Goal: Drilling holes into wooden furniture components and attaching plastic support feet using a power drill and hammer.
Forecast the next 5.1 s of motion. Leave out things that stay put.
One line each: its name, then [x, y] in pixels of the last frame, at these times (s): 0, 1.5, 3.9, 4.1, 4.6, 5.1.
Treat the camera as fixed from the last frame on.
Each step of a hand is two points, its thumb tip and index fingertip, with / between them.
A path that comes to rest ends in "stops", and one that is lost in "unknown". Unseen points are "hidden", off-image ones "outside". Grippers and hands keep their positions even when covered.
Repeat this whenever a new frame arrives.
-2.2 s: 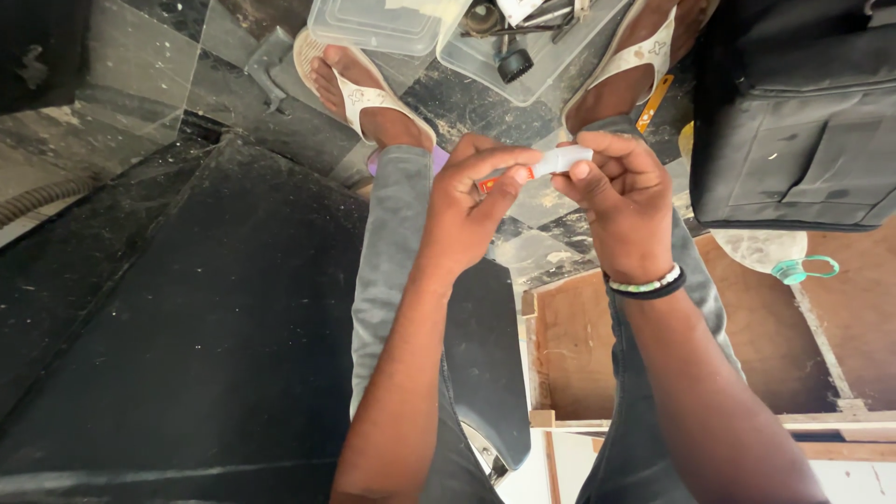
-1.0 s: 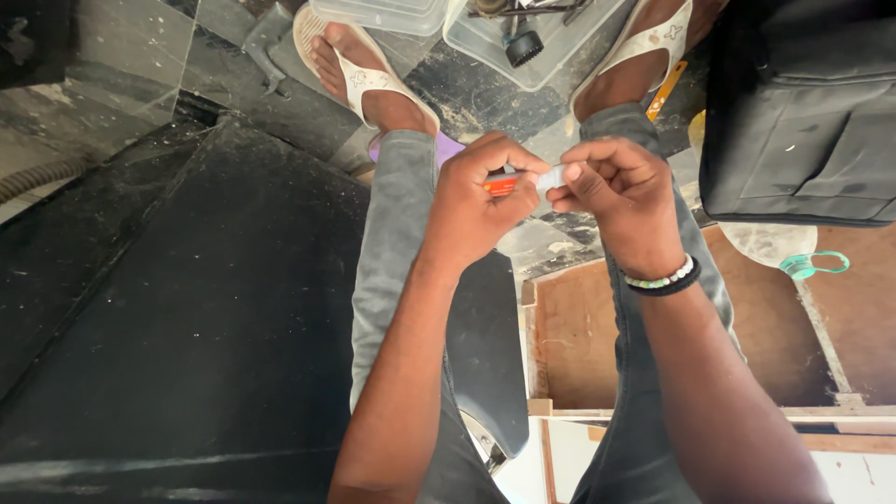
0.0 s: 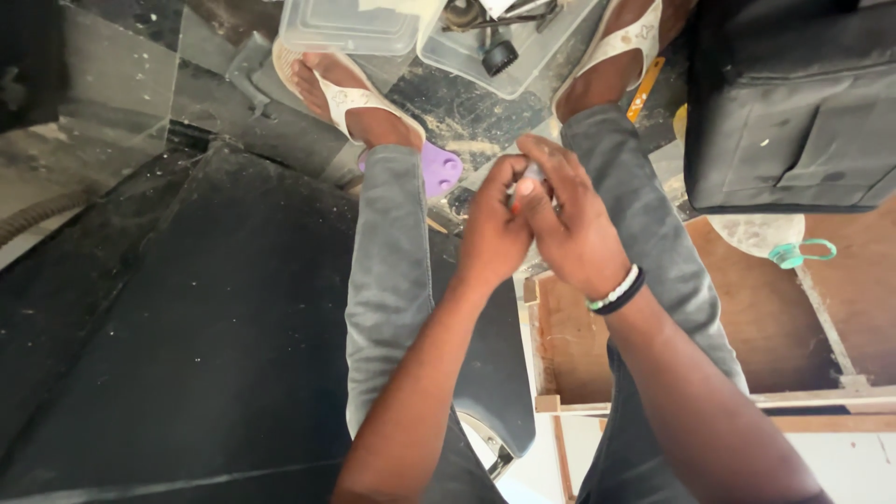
small plastic case with orange label: [526, 188] [511, 194] hidden hidden hidden [479, 63]
left hand: [539, 185]/[537, 168] [505, 158]/[541, 184] outside outside outside outside/[482, 500]
right hand: [524, 185]/[528, 138] [501, 250]/[519, 140] [557, 433]/[555, 418] [566, 435]/[564, 417] [726, 443]/[721, 422] outside

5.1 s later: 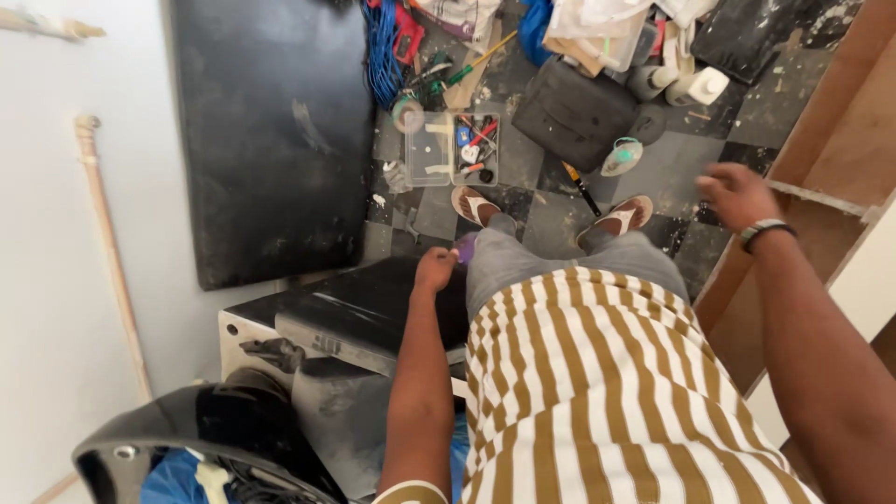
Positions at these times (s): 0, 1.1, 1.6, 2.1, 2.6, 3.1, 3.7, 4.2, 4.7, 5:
left hand: [458, 249]/[449, 251] [487, 181]/[497, 183] [475, 185]/[486, 187] [475, 194]/[483, 194] [597, 235]/[601, 237] outside outside outside outside outside
right hand: [700, 182]/[708, 175] [468, 135]/[472, 138] [464, 133]/[465, 139] [482, 181]/[481, 180] [659, 226]/[658, 222] outside outside outside outside outside

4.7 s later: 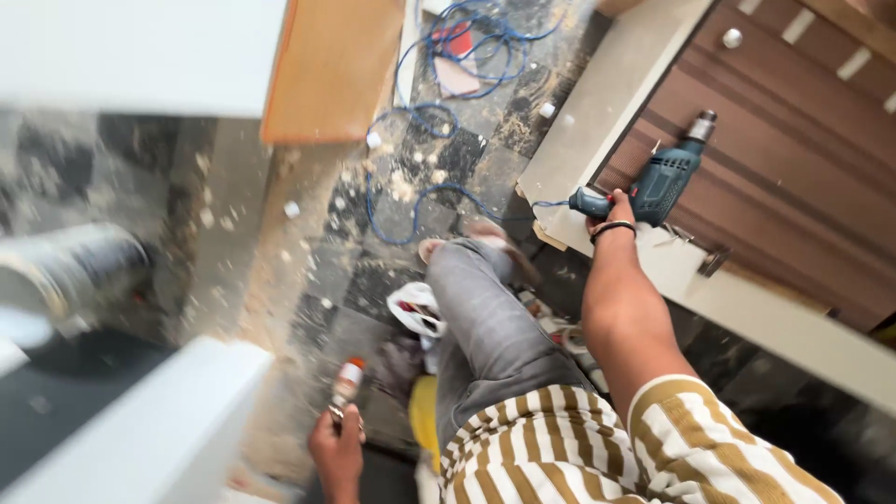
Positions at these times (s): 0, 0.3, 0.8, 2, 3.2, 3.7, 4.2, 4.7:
teal power drill: [664, 179] [663, 191] [608, 183] [380, 463] [532, 445] [510, 462] [478, 452] [468, 442]
left hand: [355, 406]/[358, 419] [338, 308]/[321, 325] [345, 93]/[360, 111] [315, 241]/[355, 272] [612, 241]/[611, 280] [617, 151]/[612, 193] [591, 234]/[570, 264] [531, 349]/[527, 342]
right hand: [620, 189]/[613, 197] [627, 196]/[624, 196] [573, 225]/[563, 231] [395, 408]/[432, 414] [493, 390]/[531, 380] [447, 457]/[519, 445] [429, 456]/[525, 460] [415, 440]/[481, 434]

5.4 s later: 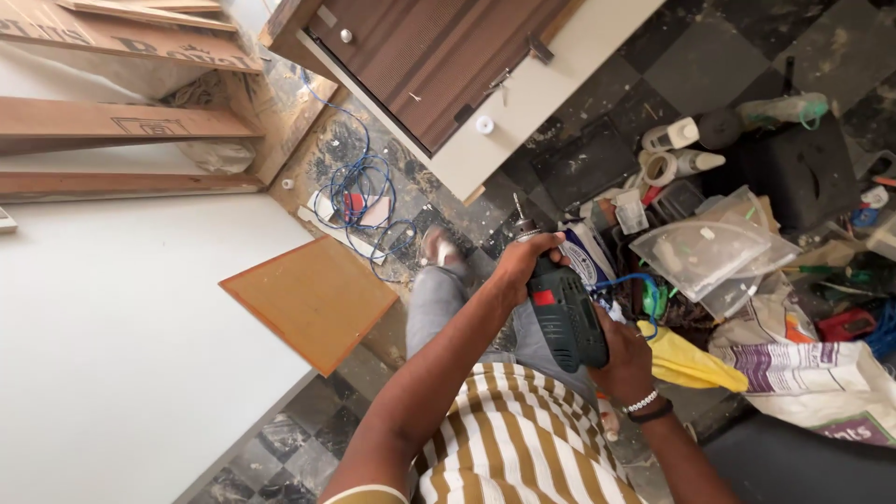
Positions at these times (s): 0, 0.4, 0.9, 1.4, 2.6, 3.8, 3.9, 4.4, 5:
teal power drill: [563, 311] [544, 246] [583, 251] [595, 260] [621, 325] [605, 321] [604, 316] [591, 245] [604, 207]
metal drill bit: [518, 207] [512, 150] hidden hidden [503, 245] [488, 242] [488, 237] [521, 173] [547, 124]
thin metal nail: hidden hidden hidden hidden hidden [473, 228] [474, 224] [504, 158] [530, 103]
left hand: [559, 236]/[554, 252] [544, 184]/[541, 198] [520, 112]/[500, 111] [495, 107]/[487, 107] [447, 233]/[446, 226] [460, 225]/[458, 210] [461, 218]/[464, 207] [499, 146]/[514, 139] [497, 149]/[471, 118]
right hand: [587, 351]/[597, 303] [585, 288]/[568, 242] [574, 296]/[600, 267] [589, 316]/[597, 307] [642, 404]/[633, 368] [624, 399]/[614, 364] [622, 392]/[613, 358] [577, 305]/[586, 273] [590, 248]/[593, 227]

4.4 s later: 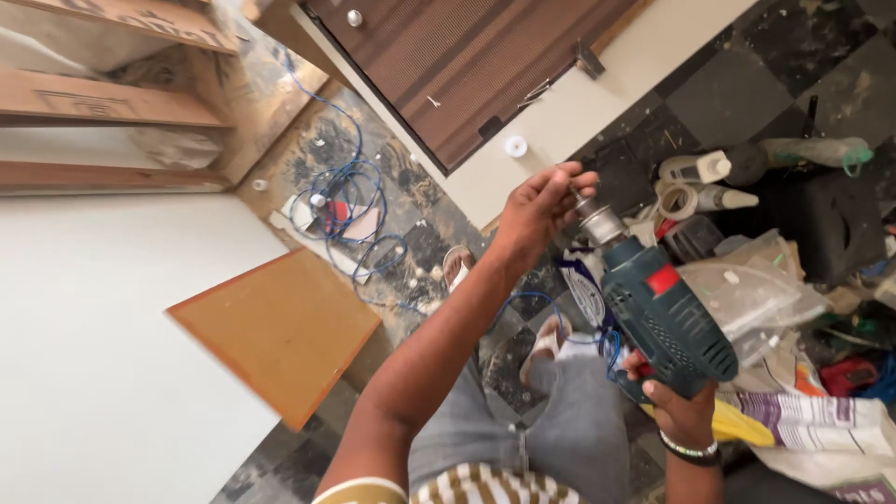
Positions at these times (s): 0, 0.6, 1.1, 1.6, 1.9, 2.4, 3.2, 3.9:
teal power drill: [664, 311] [643, 249] [639, 257] [628, 277] [619, 283] [594, 291] [574, 294] [563, 292]
white plastic support foot: [515, 146] [515, 146] [484, 209] [512, 236] [499, 226] stops
metal drill bit: [570, 210] [586, 147] [577, 170] [559, 203] [548, 214] [526, 222] [510, 228] [503, 225]
thin metal nail: [550, 189] [568, 122] [557, 150] [539, 187] [527, 200] [508, 208] [498, 217] hidden
left hand: [558, 179]/[576, 171] [527, 172]/[502, 134] [493, 213]/[475, 201] [509, 237]/[504, 222] [495, 227]/[496, 216] [478, 226]/[495, 209] stops
right hand: [643, 387]/[656, 346] [622, 293]/[628, 270] [622, 300]/[621, 282] [619, 318]/[619, 297] [613, 324]/[612, 304] [592, 325]/[593, 307] [574, 323]/[578, 306] [565, 317]/[576, 294]

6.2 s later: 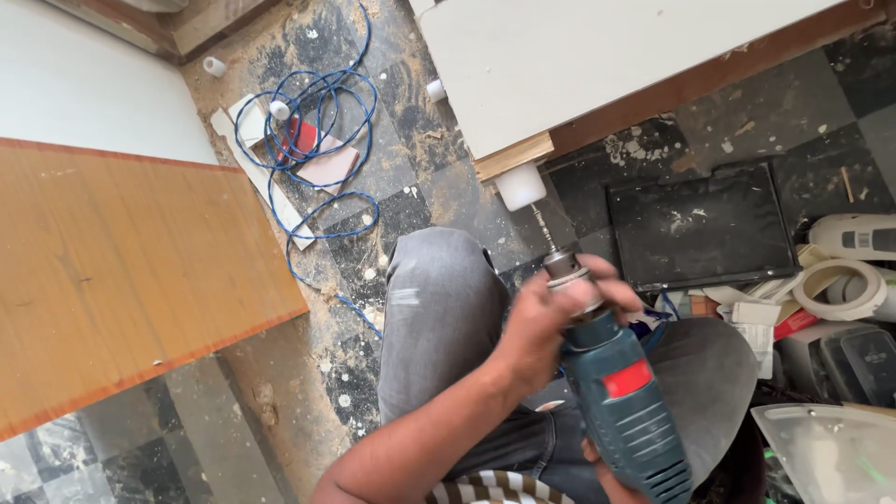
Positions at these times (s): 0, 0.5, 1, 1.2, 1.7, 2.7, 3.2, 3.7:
teal power drill: [623, 403] [606, 411] [635, 426] [634, 433] [693, 429] [737, 400] [737, 396] [735, 392]
white plastic support foot: [519, 186] [519, 186] [519, 186] [519, 186] [519, 186] [519, 186] outside [873, 134]
metal drill bit: [543, 228] [521, 243] [555, 266] [552, 272] [615, 261] hidden hidden [746, 241]
left hand: [580, 294]/[601, 273] [590, 302]/[585, 299] [614, 307]/[617, 318] [612, 315]/[613, 324] [687, 319]/[688, 333] [697, 153]/[690, 115] [745, 128]/[753, 123] [705, 163]/[722, 144]

